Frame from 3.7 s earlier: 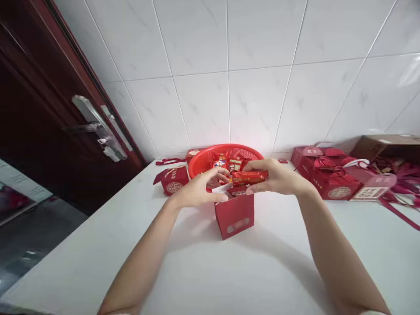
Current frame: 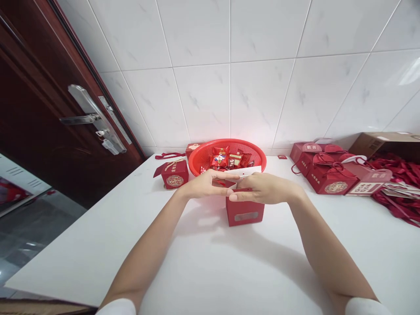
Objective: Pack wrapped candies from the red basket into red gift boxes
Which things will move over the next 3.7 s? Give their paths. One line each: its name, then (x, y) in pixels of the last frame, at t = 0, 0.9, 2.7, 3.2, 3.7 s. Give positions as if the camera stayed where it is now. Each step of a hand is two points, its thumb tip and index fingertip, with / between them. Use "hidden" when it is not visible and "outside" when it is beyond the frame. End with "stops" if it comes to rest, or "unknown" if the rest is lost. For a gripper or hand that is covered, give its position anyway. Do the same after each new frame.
plain red gift box with oval label: (245, 205) (246, 202) hidden hidden (398, 178)
left hand: (235, 194)/(243, 180) (235, 188)/(244, 178) (226, 172)/(225, 172) (227, 175)/(227, 175) (227, 177)/(227, 177)
right hand: (227, 198)/(250, 204) (239, 188)/(240, 190) unknown

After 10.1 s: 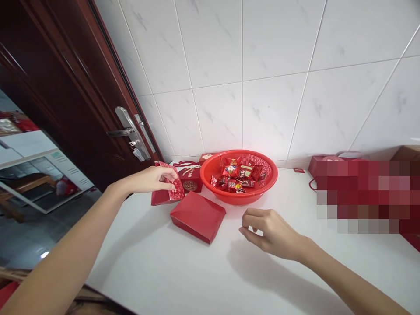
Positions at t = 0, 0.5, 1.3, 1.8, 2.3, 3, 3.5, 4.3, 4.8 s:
floral red gift box with gold characters: (168, 185) (202, 212) (243, 217) (258, 221) (254, 225) (244, 226) stops
left hand: (178, 186)/(176, 186) (203, 203)/(210, 213) (284, 265)/(286, 262) (213, 232)/(212, 238) (243, 200)/(243, 197) (230, 184)/(232, 188) (232, 204)/(238, 185) (243, 196)/(247, 183) (248, 169)/(249, 158)
right hand: (244, 226)/(251, 237) (244, 202)/(249, 215) (258, 198)/(257, 207) (266, 196)/(266, 206) (261, 209)/(275, 219) (258, 187)/(260, 201) (249, 164)/(251, 168) (252, 166)/(251, 167) (248, 168)/(247, 166)

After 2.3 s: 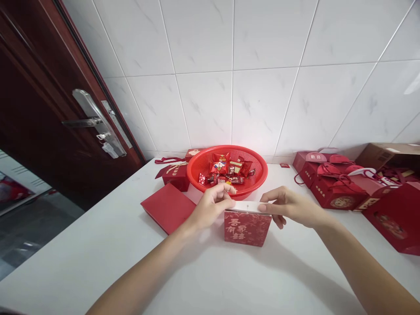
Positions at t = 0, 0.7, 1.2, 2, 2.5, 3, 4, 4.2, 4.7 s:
floral red gift box with gold characters: (247, 225) (237, 226) stops
left hand: (236, 200)/(235, 197) (223, 184)/(224, 188) (222, 204)/(228, 182) (233, 194)/(237, 180) (239, 166)/(240, 155) (236, 162)/(234, 146) (224, 168)/(227, 171) (219, 169)/(220, 172) (212, 192)/(212, 185)
right hand: (256, 210)/(269, 218) (253, 187)/(253, 200) (239, 161)/(242, 165) (243, 163)/(242, 164) (239, 165)/(238, 164) (237, 163)/(239, 165) (244, 162)/(244, 161) stops

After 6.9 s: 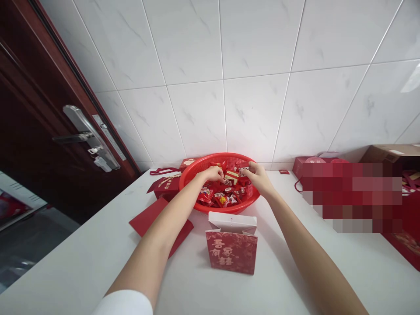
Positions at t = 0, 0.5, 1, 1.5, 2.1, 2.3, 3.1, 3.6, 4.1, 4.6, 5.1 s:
left hand: (224, 184)/(222, 181) (223, 177)/(225, 176) (220, 178)/(220, 180) (229, 188)/(233, 180) (216, 174)/(217, 169) (231, 182)/(234, 182) (229, 183)/(232, 182) (230, 163)/(231, 163) (234, 164)/(232, 165) (231, 159)/(232, 167) (231, 170)/(233, 169)
right hand: (240, 169)/(239, 169) (240, 170)/(239, 169) (239, 169)/(239, 169) (240, 170)/(241, 171) (241, 168)/(241, 169) (241, 169)/(242, 170) (240, 168)/(241, 168) (241, 165)/(241, 165) (245, 161)/(244, 161) stops

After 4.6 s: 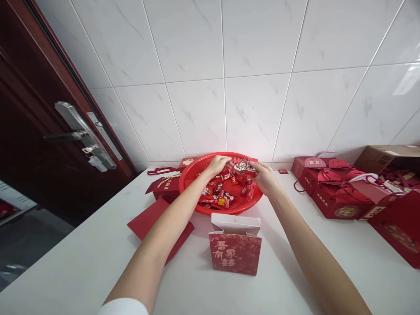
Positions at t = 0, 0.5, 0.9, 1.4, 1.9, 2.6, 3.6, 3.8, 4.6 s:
left hand: (231, 159)/(232, 167) (231, 170)/(233, 169) (232, 178)/(232, 181) (224, 231)/(232, 216) (221, 183)/(227, 182) (238, 190)/(231, 185) (243, 164)/(246, 169) (241, 164)/(243, 160) (228, 166)/(227, 160)
right hand: (247, 161)/(247, 163) (247, 161)/(248, 162) (247, 161)/(247, 162) (247, 161)/(246, 161) (248, 161)/(248, 163) (248, 160)/(247, 161) (255, 157)/(254, 159) (254, 158)/(252, 158) (251, 163)/(247, 162)

